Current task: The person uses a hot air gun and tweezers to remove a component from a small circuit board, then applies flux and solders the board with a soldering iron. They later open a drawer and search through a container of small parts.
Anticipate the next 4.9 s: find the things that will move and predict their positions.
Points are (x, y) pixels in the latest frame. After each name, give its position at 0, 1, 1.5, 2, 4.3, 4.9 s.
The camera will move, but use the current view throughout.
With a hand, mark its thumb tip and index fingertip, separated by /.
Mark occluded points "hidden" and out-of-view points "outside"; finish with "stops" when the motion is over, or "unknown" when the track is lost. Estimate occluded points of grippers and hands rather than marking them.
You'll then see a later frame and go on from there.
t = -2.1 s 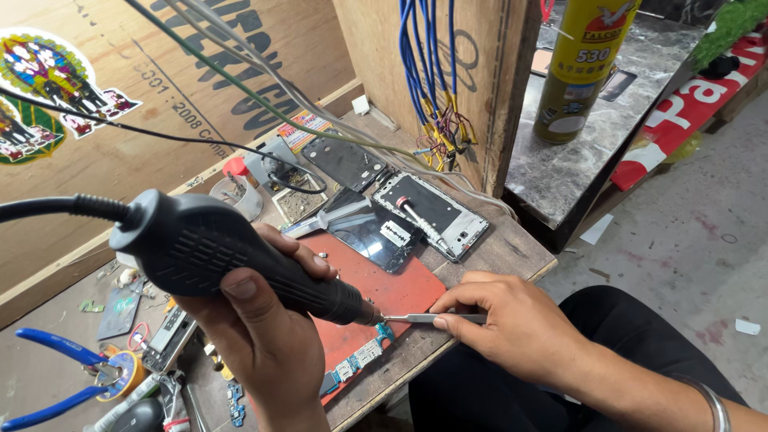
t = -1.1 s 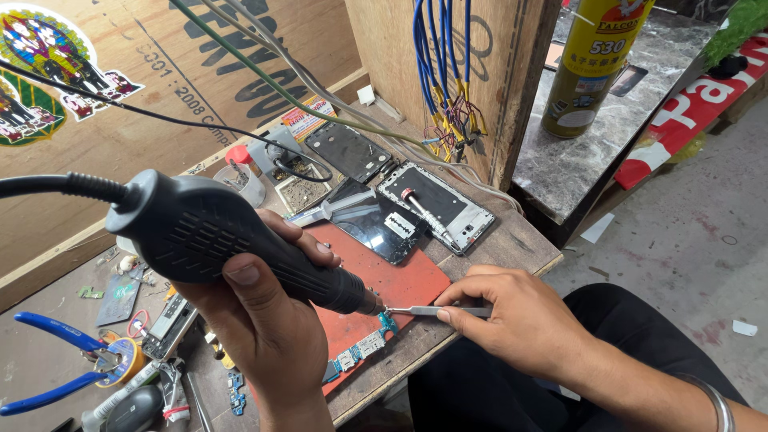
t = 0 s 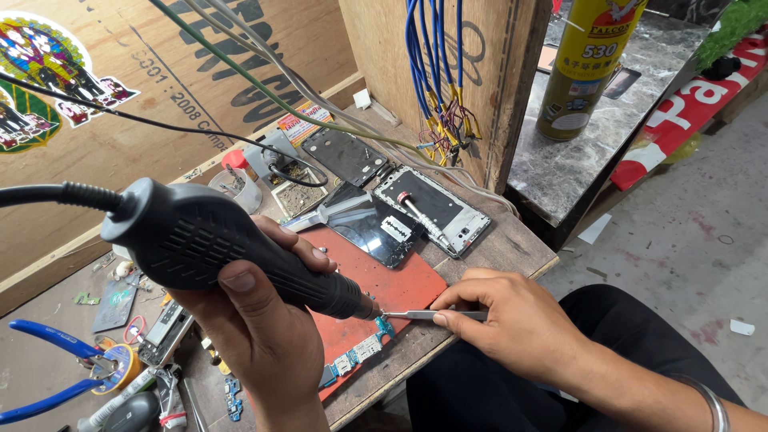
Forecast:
black hot air gun: (233, 248) (219, 254) (114, 299) outside hidden hidden
metal tweezers: (437, 316) (436, 309) (429, 294) (429, 282) hidden (435, 278)
tiny silver component: (383, 314) (382, 305) (383, 287) (383, 276) hidden (387, 279)
left hand: (237, 267)/(214, 227) (220, 280)/(192, 233) (38, 363)/(104, 260) unknown
right hand: (434, 320)/(433, 305) (439, 311)/(436, 302) (442, 297)/(434, 297) (439, 282)/(432, 284) unknown

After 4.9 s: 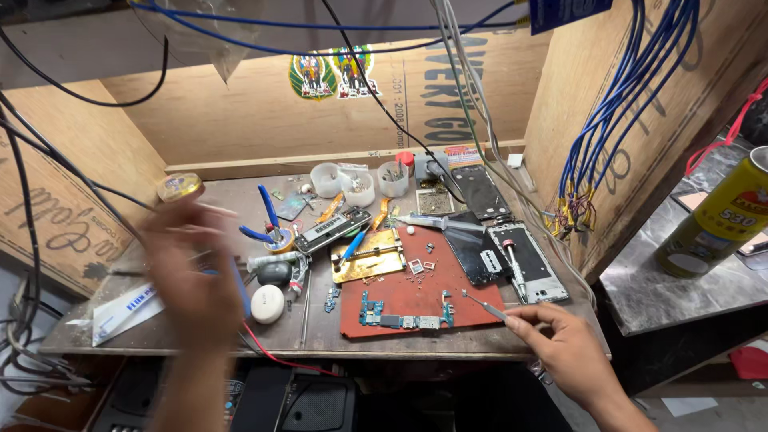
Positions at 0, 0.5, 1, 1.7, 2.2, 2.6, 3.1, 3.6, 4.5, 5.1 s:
blue phone circuit board: (407, 322) (407, 322) (407, 322) (407, 322) (423, 321) (412, 325) (396, 319) (394, 293) (387, 307) (385, 305)
left hand: (225, 223)/(209, 219) (441, 328)/(431, 282) (438, 326)/(425, 283) (436, 327)/(426, 290) (436, 344)/(437, 303) (409, 337)/(420, 311) (388, 338)/(407, 322) (380, 306)/(397, 307) (380, 326)/(389, 323) (388, 329)/(400, 322)

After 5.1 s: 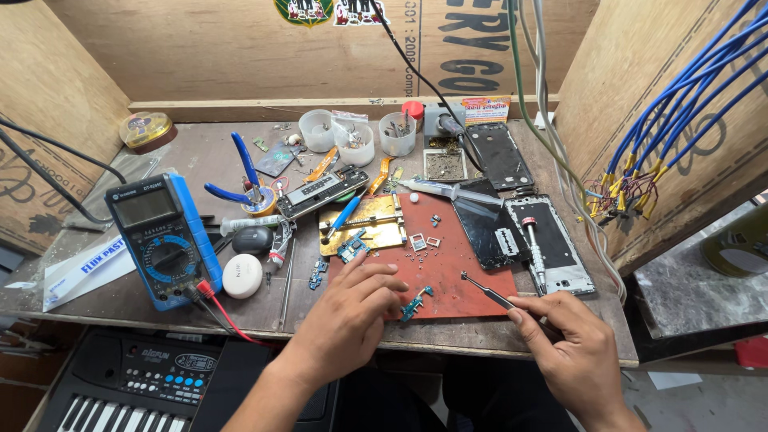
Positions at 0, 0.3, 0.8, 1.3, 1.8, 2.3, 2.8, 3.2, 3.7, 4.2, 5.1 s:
metal tweezers: (505, 302) (504, 303) (500, 313) (502, 314) (498, 313) (538, 321) (727, 336) (734, 331) (732, 332) (636, 349) (494, 294)
tiny silver component: (463, 275) (463, 277) (457, 290) (457, 290) (455, 291) (489, 292) (662, 288) (670, 281) hidden hidden hidden
left hand: (381, 315)/(396, 308) (385, 299)/(390, 284) (393, 302)/(392, 285) stops
right hand: (514, 315)/(513, 298) (515, 316)/(513, 298) (509, 318)/(511, 305) (509, 319)/(514, 305) (506, 318)/(509, 306) (552, 337)/(550, 314) (718, 346)/(731, 332) (723, 336)/(733, 322) (729, 330)/(738, 329) (634, 358)/(634, 338) (487, 264)/(490, 240)

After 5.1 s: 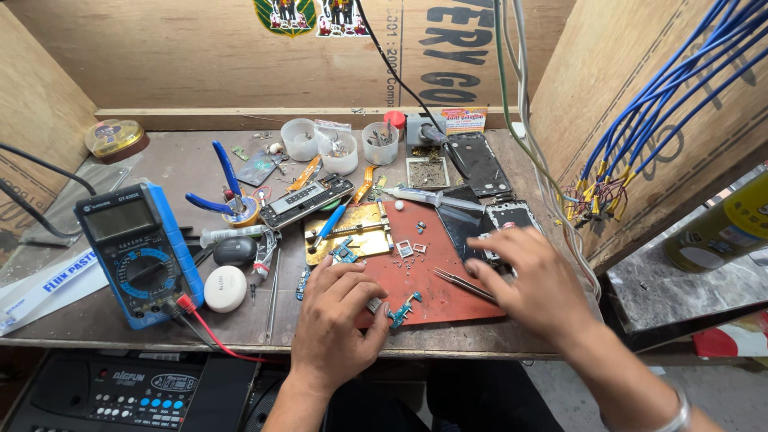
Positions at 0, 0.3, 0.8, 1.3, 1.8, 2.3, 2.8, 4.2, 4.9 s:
flux syringe: (436, 199) (430, 195) (427, 190) (489, 225) (508, 286) (537, 290) (490, 259) (489, 289) (491, 289)
left hand: (384, 307)/(380, 297) (374, 306)/(374, 290) (376, 303)/(373, 291) (377, 303)/(374, 293) (378, 304)/(377, 296) (380, 307)/(377, 298) (400, 336)/(393, 294) stops
right hand: (473, 268)/(475, 245) (432, 214)/(434, 186) (425, 203)/(429, 189) (502, 258)/(509, 232) (528, 337)/(516, 285) (536, 303)/(530, 282) (564, 252)/(504, 250) (579, 267)/(506, 310) (583, 268)/(510, 309)

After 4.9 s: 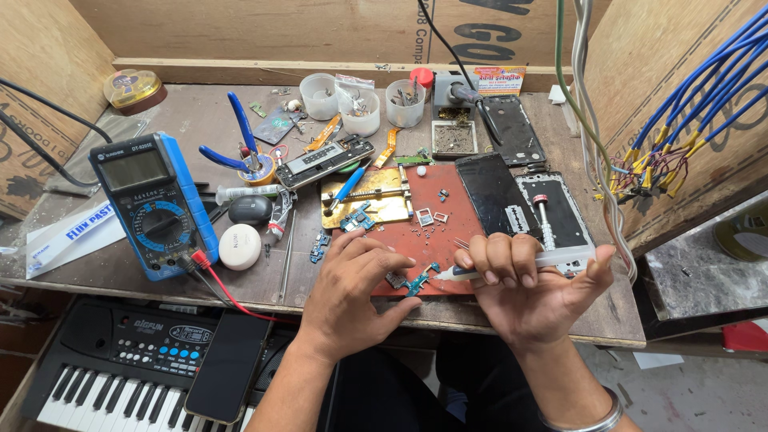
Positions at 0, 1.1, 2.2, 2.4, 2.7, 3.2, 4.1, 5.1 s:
flux syringe: (516, 264) (513, 266) (540, 274) (459, 249) (435, 197) (453, 162) (460, 177) (460, 177)
grey soldering iron: (467, 95) (467, 95) (467, 95) (467, 95) (467, 95) (467, 95) (467, 95) (501, 231)
right hand: (623, 248)/(534, 287) (618, 247)/(530, 286) (514, 298)/(506, 277) (474, 243)/(451, 239) (438, 200)/(427, 179) (458, 169)/(440, 156) (445, 159)/(454, 121) (530, 234)/(489, 213)

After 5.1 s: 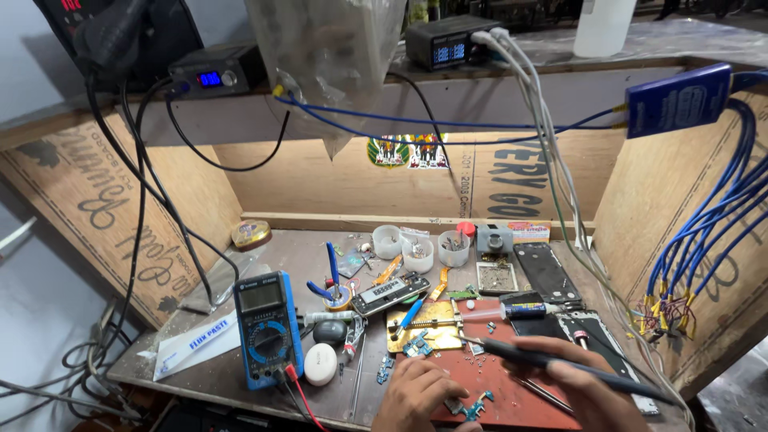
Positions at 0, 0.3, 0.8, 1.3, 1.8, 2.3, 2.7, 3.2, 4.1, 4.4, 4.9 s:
grey soldering iron: (546, 362) (536, 398) (556, 407) (555, 410) (549, 312) (511, 275) (506, 269) (508, 264) (512, 259) (514, 261) (506, 266)
left hand: (477, 423)/(458, 395) (474, 419)/(454, 396) (468, 421)/(455, 395) (469, 417)/(457, 387) (462, 411)/(453, 379) (457, 407)/(450, 378) (456, 405)/(448, 381) (456, 404)/(449, 383) (456, 403)/(449, 388) stops
right hand: (574, 367)/(534, 345) (529, 405)/(543, 395) (534, 404)/(543, 393) (530, 406)/(536, 395) (525, 307)/(524, 288) (497, 273)/(499, 260) (492, 268)/(497, 257) (489, 258)/(501, 257) (492, 257)/(499, 250) (499, 266)/(499, 253) (495, 268)/(494, 255)

